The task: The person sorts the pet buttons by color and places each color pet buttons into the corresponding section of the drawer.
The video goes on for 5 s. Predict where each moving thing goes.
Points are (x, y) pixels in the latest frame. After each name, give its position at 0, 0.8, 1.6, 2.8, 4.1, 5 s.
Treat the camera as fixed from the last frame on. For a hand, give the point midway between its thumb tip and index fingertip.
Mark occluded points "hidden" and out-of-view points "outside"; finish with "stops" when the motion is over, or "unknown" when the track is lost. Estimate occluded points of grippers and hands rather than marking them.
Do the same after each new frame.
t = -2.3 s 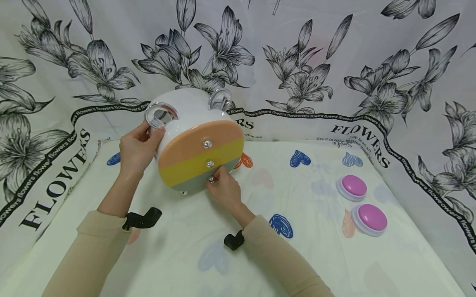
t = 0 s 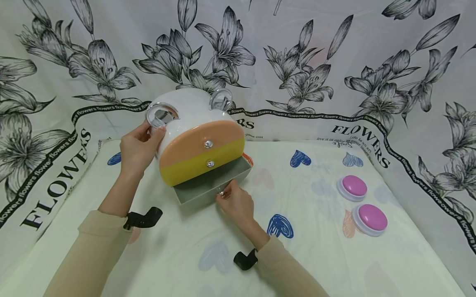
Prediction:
gray-green drawer with silver knob: (213, 184) (216, 189) (218, 192) stops
right hand: (216, 196) (222, 206) (226, 211) (230, 219) (269, 204) (354, 195)

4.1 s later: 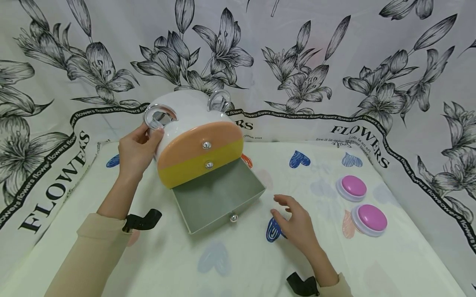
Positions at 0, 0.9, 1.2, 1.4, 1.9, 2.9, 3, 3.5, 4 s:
pink pet button with white base: (370, 219) (370, 219) (370, 219) (370, 219) (370, 219) (368, 213) (365, 209) (335, 192) (298, 179)
right hand: (268, 206) (353, 195) (369, 203) (375, 207) (374, 216) (371, 211) (367, 208) (335, 191) (295, 177)

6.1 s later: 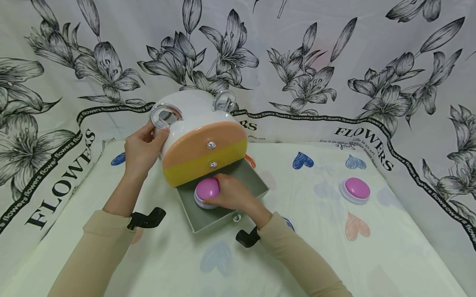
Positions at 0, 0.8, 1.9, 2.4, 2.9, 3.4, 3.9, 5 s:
right hand: (202, 192) (204, 189) (225, 178) (257, 169) (301, 168) (342, 171) (357, 185) (354, 184)

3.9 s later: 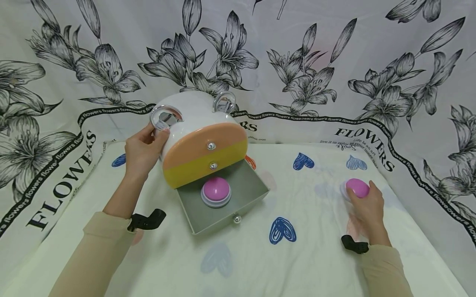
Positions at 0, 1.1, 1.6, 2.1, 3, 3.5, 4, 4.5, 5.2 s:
pink pet button with white base: (356, 190) (353, 186) (331, 176) (308, 168) (255, 176) (244, 184) (240, 189) (236, 193) (231, 197)
right hand: (358, 186) (355, 184) (331, 174) (306, 168) (252, 174) (238, 182) (233, 188) (230, 193) (227, 195)

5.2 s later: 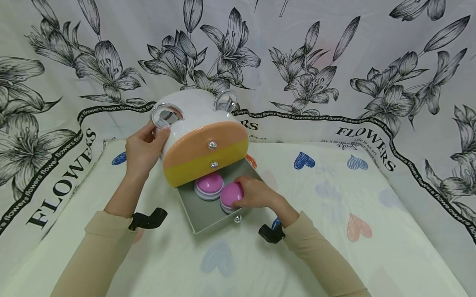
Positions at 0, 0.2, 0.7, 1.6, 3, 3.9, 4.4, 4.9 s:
gray-green drawer with silver knob: (223, 196) (223, 196) (223, 196) (223, 196) (223, 197) (220, 193) (217, 188) (216, 184)
right hand: (228, 194) (228, 194) (228, 186) (245, 205) (232, 221) (227, 212) (221, 203) (217, 194)

